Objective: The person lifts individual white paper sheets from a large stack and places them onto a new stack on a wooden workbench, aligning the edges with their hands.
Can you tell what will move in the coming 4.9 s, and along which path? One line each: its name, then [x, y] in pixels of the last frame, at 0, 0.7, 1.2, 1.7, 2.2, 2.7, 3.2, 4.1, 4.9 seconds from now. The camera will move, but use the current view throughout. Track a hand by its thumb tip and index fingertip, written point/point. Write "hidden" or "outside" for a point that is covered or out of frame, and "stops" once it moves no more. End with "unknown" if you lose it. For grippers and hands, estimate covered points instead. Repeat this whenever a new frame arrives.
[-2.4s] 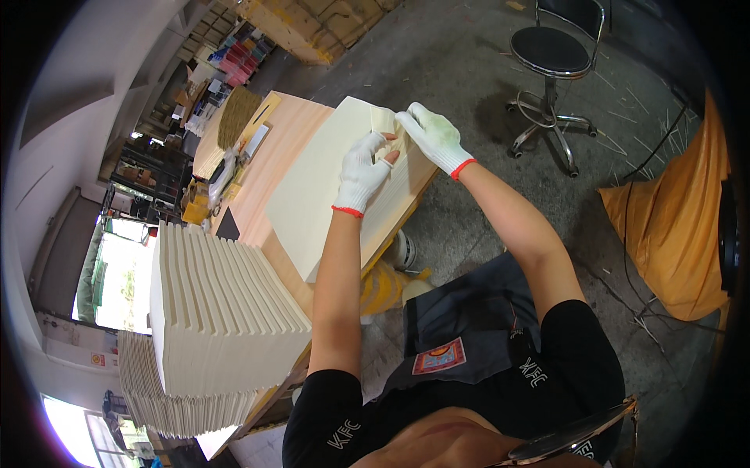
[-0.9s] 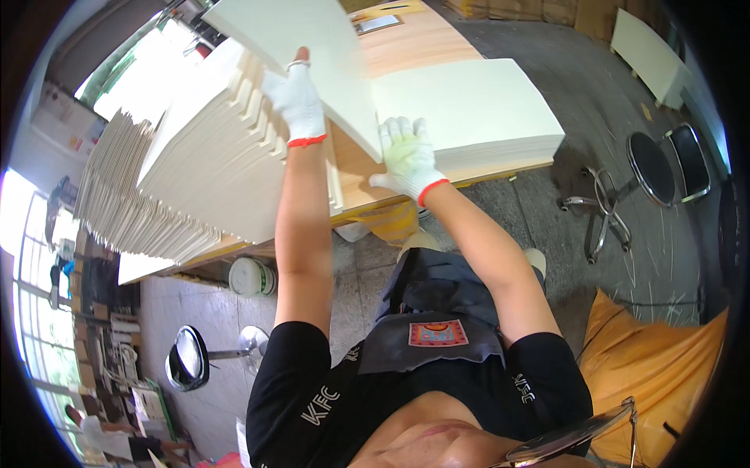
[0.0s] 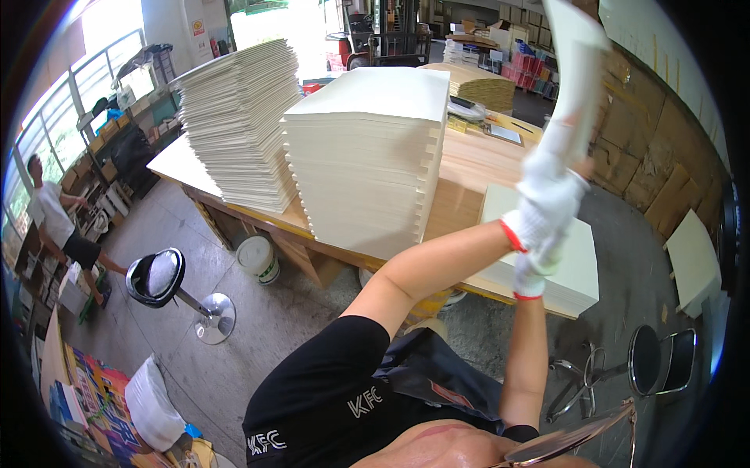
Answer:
bundle of white paper sheets: [574, 94] [393, 46] [367, 92] [373, 91] [374, 93] [376, 92] [385, 86] stops
bundle of white paper sheets: [560, 248] [560, 248] [560, 248] [560, 248] [560, 248] [560, 248] [560, 248] [539, 237] [547, 241]
left hand: [584, 169]/[572, 115] [315, 45]/[306, 41] [297, 121]/[301, 105] [294, 121]/[272, 117] [291, 124]/[290, 109] [291, 123]/[275, 120] [279, 122]/[274, 104] [563, 270]/[572, 269] [569, 284]/[578, 272]
right hand: [538, 227]/[565, 205] [444, 49]/[446, 53] [420, 121]/[428, 106] [430, 124]/[430, 111] [428, 125]/[432, 123] [426, 124]/[432, 122] [425, 164]/[429, 130] [588, 277]/[594, 283] [600, 277]/[591, 281]

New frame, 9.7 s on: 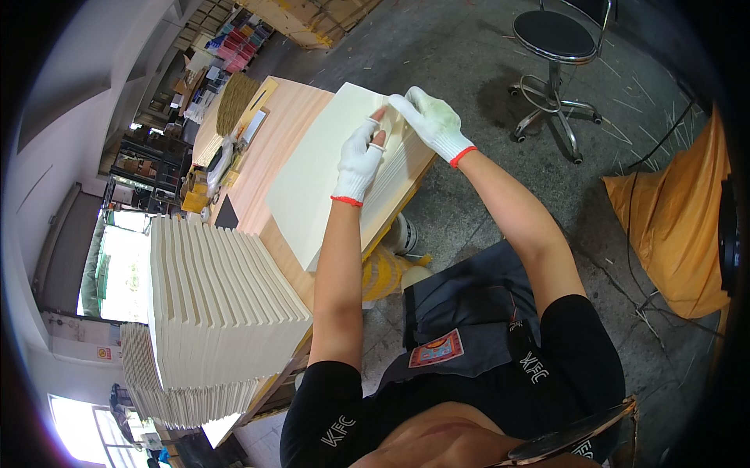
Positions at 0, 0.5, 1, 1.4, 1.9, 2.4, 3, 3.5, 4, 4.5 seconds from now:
right hand: [396, 101]/[409, 109] [399, 100]/[409, 109] [409, 114]/[429, 111] [394, 103]/[407, 107] stops

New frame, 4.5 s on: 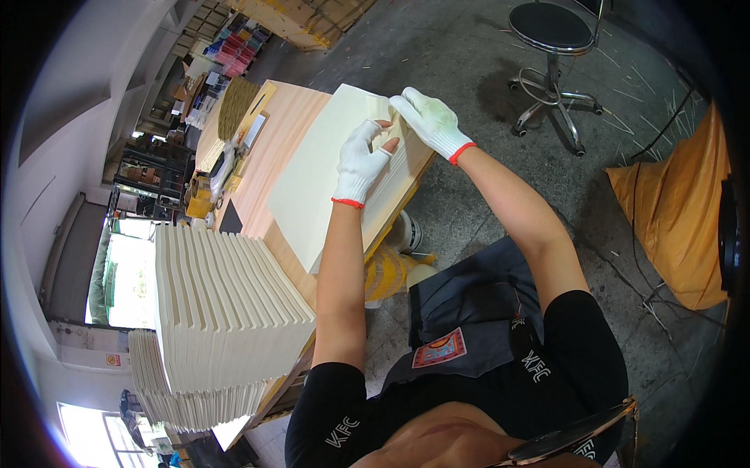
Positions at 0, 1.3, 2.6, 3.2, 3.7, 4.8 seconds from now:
bundle of white paper sheets: [323, 172] [326, 171] [325, 172] [324, 174] [310, 166] [205, 215]
left hand: [389, 139]/[387, 124] [387, 138]/[386, 123] [390, 142]/[386, 126] [385, 143]/[378, 110] [329, 148]/[319, 138] [188, 228]/[180, 226]
right hand: [394, 101]/[407, 107] [395, 100]/[407, 107] [394, 101]/[407, 109] [400, 152]/[393, 132] [406, 163]/[387, 136] [333, 270]/[309, 227]

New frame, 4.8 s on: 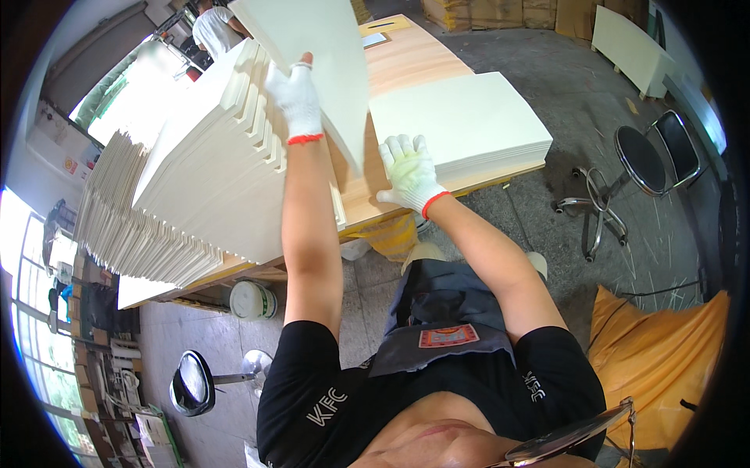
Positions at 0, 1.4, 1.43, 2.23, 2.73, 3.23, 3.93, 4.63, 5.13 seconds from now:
bundle of white paper sheets: [319, 58] [201, 98] [198, 102] [174, 119] [177, 116] [189, 98] stops
bundle of white paper sheets: [459, 117] [459, 117] [459, 117] [459, 117] [459, 117] [459, 117] [459, 117] [418, 119] [416, 118]
left hand: [307, 52]/[296, 46] [150, 166]/[144, 165] [150, 170]/[144, 167] [148, 196]/[141, 185] [148, 195]/[141, 187] [142, 199]/[134, 183] [455, 145]/[469, 134] [498, 129]/[510, 126] [508, 139]/[511, 122]
right hand: [381, 193]/[390, 144] [244, 62]/[289, 52] [241, 58]/[283, 50] [219, 104]/[218, 91] [221, 103]/[218, 91] [224, 112]/[219, 86] [546, 127]/[549, 141] [532, 109]/[531, 125] [540, 114]/[532, 123]

